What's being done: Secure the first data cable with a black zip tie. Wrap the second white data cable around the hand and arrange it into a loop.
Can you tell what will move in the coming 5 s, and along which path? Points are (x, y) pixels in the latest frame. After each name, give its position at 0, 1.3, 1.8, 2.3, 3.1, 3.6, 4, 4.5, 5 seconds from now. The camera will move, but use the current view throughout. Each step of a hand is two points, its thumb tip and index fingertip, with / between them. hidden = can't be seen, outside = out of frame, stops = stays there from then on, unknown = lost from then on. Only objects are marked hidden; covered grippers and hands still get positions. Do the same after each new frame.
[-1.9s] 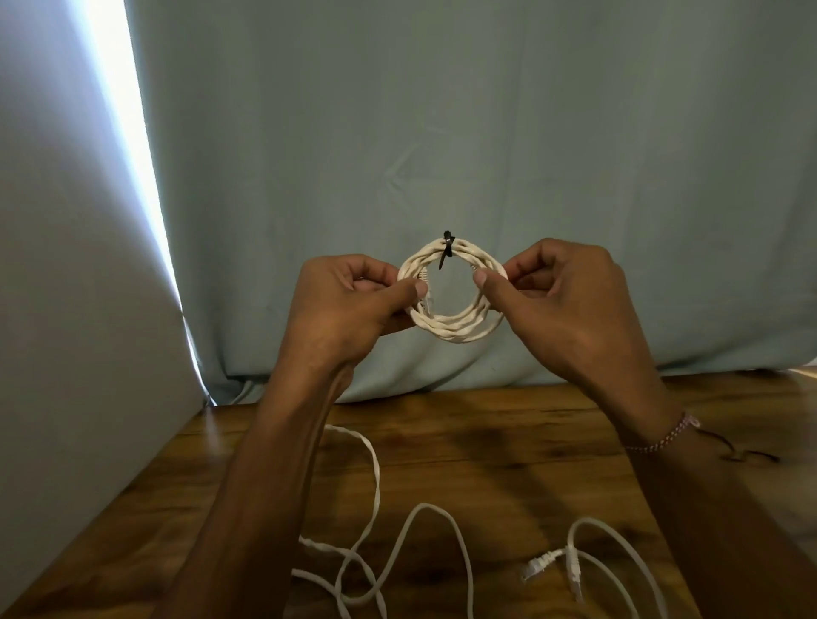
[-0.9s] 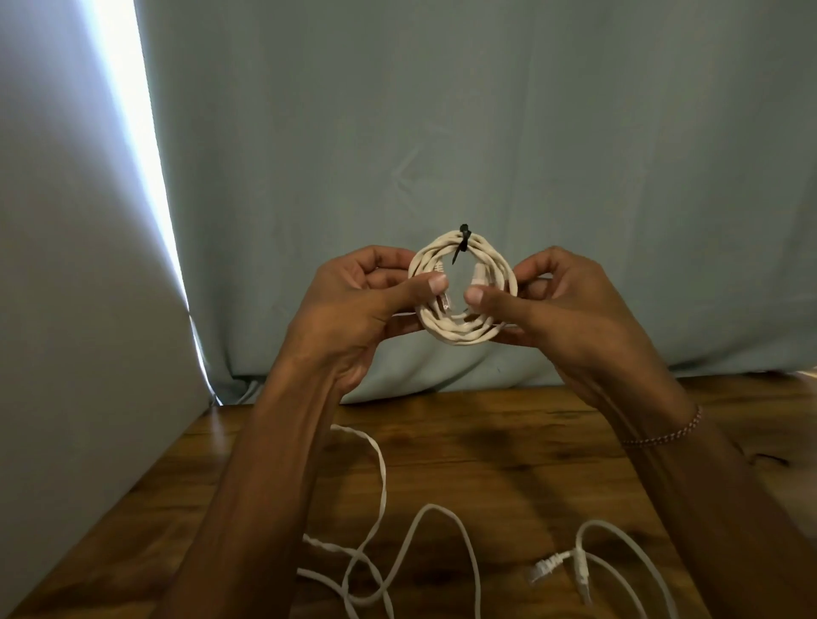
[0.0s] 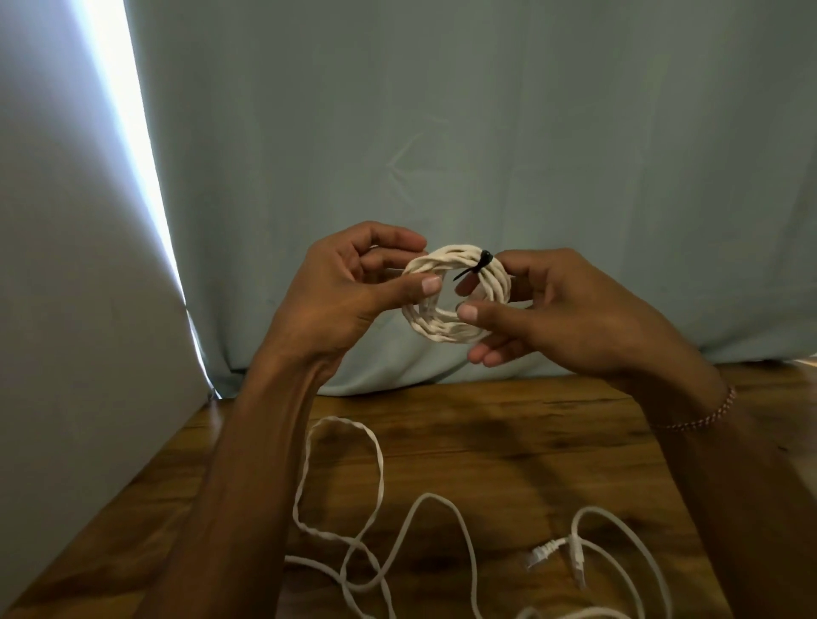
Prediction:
coiled white cable with black zip tie: (456, 292) (457, 320) (554, 356) (596, 415) (589, 437) stops
twisted white data cable: (354, 513) (354, 513) (354, 513) (380, 558) (559, 590) (466, 438) (422, 403) (366, 360) (355, 385)
left hand: (433, 287)/(419, 250) (430, 295)/(442, 291) (494, 341)/(502, 352) (585, 494)/(581, 499) (526, 341)/(524, 387) (410, 260)/(421, 295) (436, 266)/(466, 337) (398, 249)/(440, 292) (406, 274)/(419, 296)
right hand: (463, 311)/(454, 294) (480, 310)/(480, 285) (577, 356)/(575, 339) (606, 413)/(618, 422) (555, 389)/(550, 405) (444, 458)/(482, 478) (440, 283)/(439, 317) (400, 267)/(393, 276) (414, 212)/(415, 225)

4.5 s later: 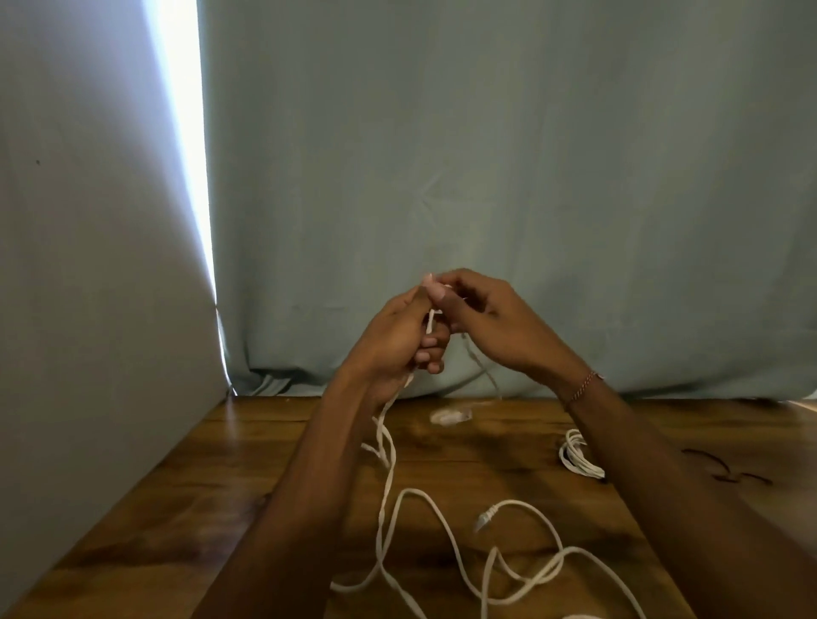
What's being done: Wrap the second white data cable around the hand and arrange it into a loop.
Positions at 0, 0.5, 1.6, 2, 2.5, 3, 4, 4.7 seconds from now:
twisted white data cable: (415, 365) (401, 384) (420, 363) (408, 365) (389, 356) (401, 344) (382, 345) (401, 331)
smooth white data cable: (460, 568) (460, 568) (460, 568) (460, 568) (460, 568) (460, 568) (460, 568) (386, 437)
left hand: (432, 271)/(465, 312) (436, 294)/(447, 314) (420, 288)/(430, 308) (416, 300)/(428, 320) (403, 269)/(408, 299) (402, 255)/(407, 291) (414, 249)/(439, 293) (405, 246)/(425, 286)
right hand: (432, 288)/(424, 294) (444, 239)/(443, 250) (423, 230)/(427, 257) (468, 180)/(461, 214) (433, 217)/(437, 195) (427, 193)/(436, 211) (388, 226)/(391, 265) (403, 201)/(418, 246)

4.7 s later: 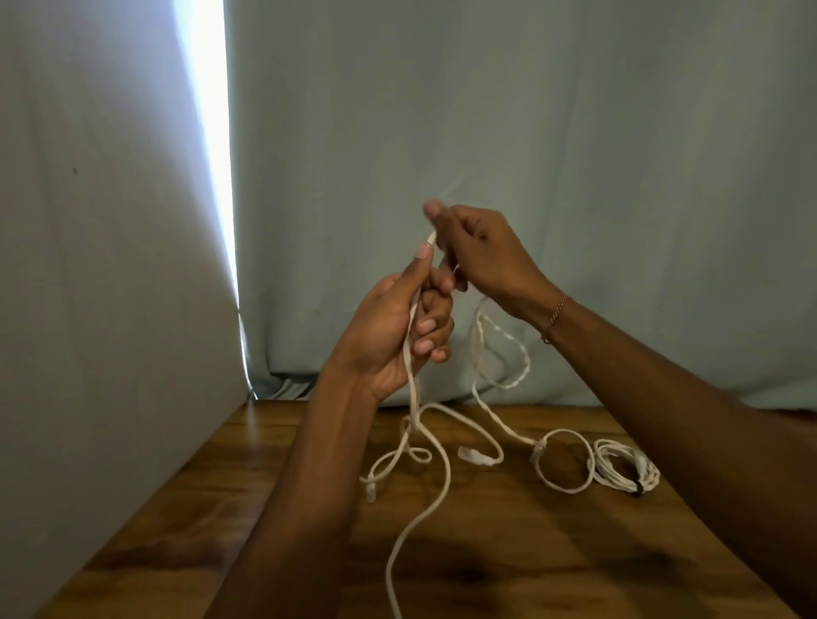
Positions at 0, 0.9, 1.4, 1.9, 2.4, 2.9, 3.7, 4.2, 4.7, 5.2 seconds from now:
twisted white data cable: (440, 338) (446, 358) (424, 372) (427, 399) (434, 384) (422, 321) (464, 321) (468, 335) (446, 309) (411, 314)
smooth white data cable: (415, 447) (410, 420) (473, 533) (473, 533) (473, 533) (473, 533) (473, 533) (473, 533) (473, 533) (527, 537)
left hand: (432, 249)/(454, 291) (418, 263)/(450, 286) (404, 249)/(454, 289) (449, 277)/(486, 241) (444, 286)/(446, 205) (428, 295)/(433, 243) (464, 301)/(484, 309) (497, 276)/(517, 383) (464, 255)/(512, 310) (430, 283)/(455, 252)
right hand: (430, 204)/(444, 250) (442, 209)/(431, 229) (445, 216)/(449, 248) (454, 274)/(448, 274) (436, 359)/(421, 336) (449, 367)/(423, 323) (489, 300)/(504, 288) (504, 281)/(501, 254) (490, 356)/(469, 316) (441, 384)/(414, 337)

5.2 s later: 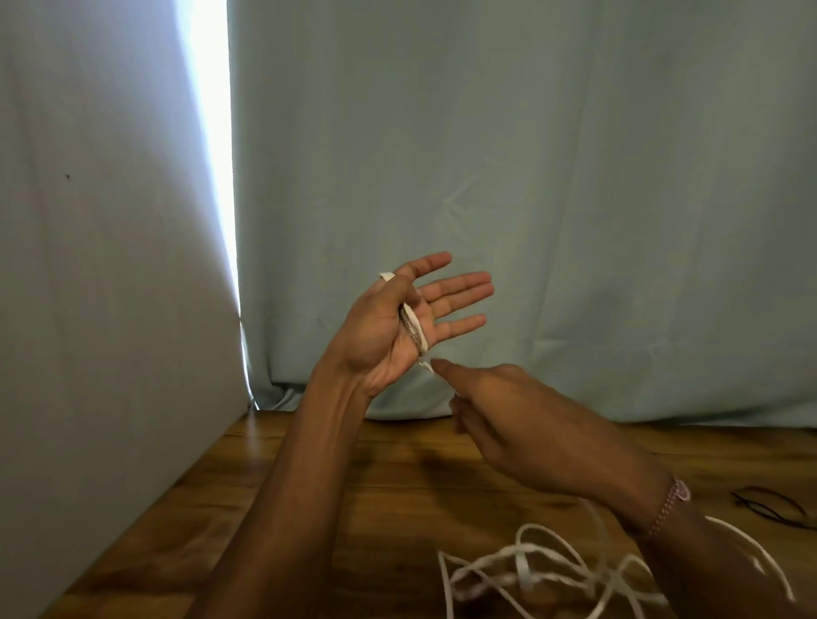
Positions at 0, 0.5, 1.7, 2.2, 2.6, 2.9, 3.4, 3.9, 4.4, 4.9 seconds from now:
twisted white data cable: (412, 325) (445, 350) (434, 328) (432, 342) (473, 329) (462, 341) (466, 315) (420, 322) (416, 315) (462, 352)
smooth white data cable: (536, 574) (567, 575) (559, 548) (477, 541) (477, 541) (477, 541) (477, 541) (449, 573) (482, 536) (546, 509)
left hand: (432, 293)/(460, 260) (456, 311)/(494, 330) (447, 277)/(464, 260) (433, 274)/(403, 235) (475, 282)/(488, 291) (431, 270)/(503, 381) (521, 324)/(561, 336) (442, 290)/(418, 213) (437, 303)/(414, 236) (452, 278)/(540, 374)
right hand: (444, 402)/(415, 351) (491, 306)/(507, 287) (454, 409)/(436, 347) (472, 391)/(451, 350) (524, 332)/(522, 294) (515, 303)/(524, 284) (518, 334)/(478, 287) (454, 400)/(444, 365) (481, 338)/(463, 335) (511, 314)/(527, 299)

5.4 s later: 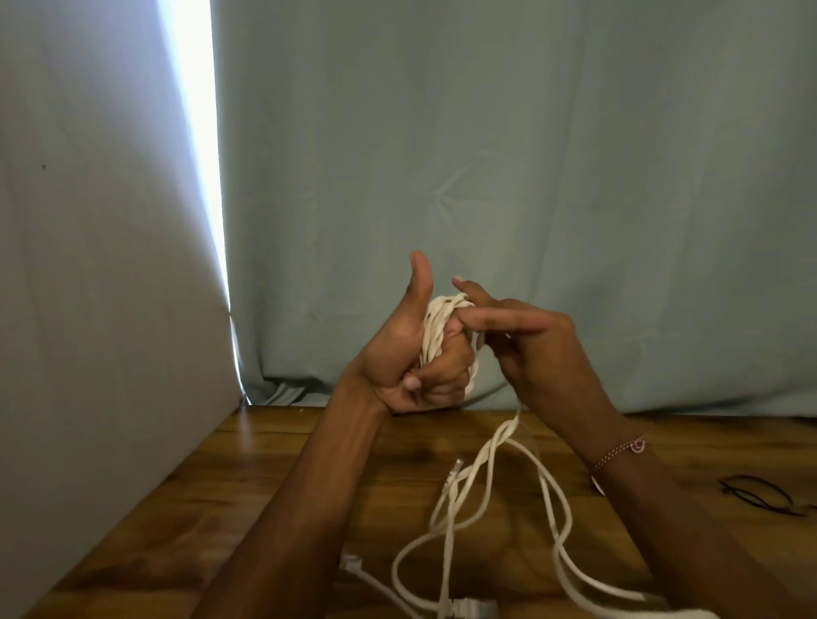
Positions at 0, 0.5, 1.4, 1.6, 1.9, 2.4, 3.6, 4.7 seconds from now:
twisted white data cable: (444, 327) (423, 313) (412, 315) (406, 323) (397, 312) (376, 291) (362, 305) (346, 307)
smooth white data cable: (498, 504) (481, 511) (516, 521) (501, 510) (498, 466) (491, 439) (486, 483) (497, 461)
left hand: (449, 260)/(553, 340) (419, 254)/(424, 236) (463, 311)/(440, 353) (467, 351)/(442, 364) (454, 317)/(451, 335) (435, 289)/(437, 304) (400, 270)/(411, 286) (380, 271)/(392, 288)
right hand: (481, 326)/(462, 285) (439, 397)/(430, 365) (447, 359)/(459, 321) (470, 426)/(452, 351) (471, 384)/(455, 388) (509, 359)/(508, 376) (444, 389)/(457, 356) (434, 400)/(453, 394)

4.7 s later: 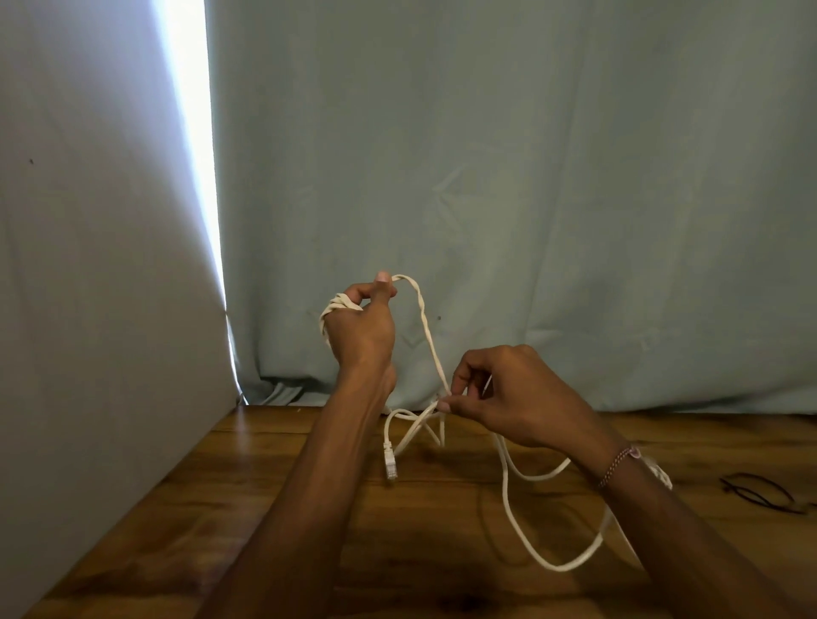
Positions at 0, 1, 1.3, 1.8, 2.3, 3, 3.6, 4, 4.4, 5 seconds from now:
twisted white data cable: (345, 306) (388, 320) (428, 342) (422, 327) (421, 324) (416, 322) (438, 322) (450, 328) (476, 342) (466, 322)
smooth white data cable: (504, 466) (509, 477) (527, 486) (512, 468) (531, 458) (515, 514) stops
left hand: (380, 270)/(392, 287) (444, 334)/(417, 352) (484, 433)/(438, 398) (469, 372)/(454, 333) (466, 344)/(461, 357) (472, 375)/(451, 350) (479, 317)/(480, 361) (458, 261)/(483, 352) (465, 273)/(482, 376) (509, 304)/(528, 345)
right hand: (436, 401)/(454, 395) (468, 337)/(465, 341) (487, 315)/(485, 316) (516, 294)/(503, 301) (491, 305)/(468, 337) (503, 292)/(527, 266) (511, 310)/(488, 283) (498, 312)/(496, 310) (515, 291)/(514, 277) (491, 330)/(471, 334)

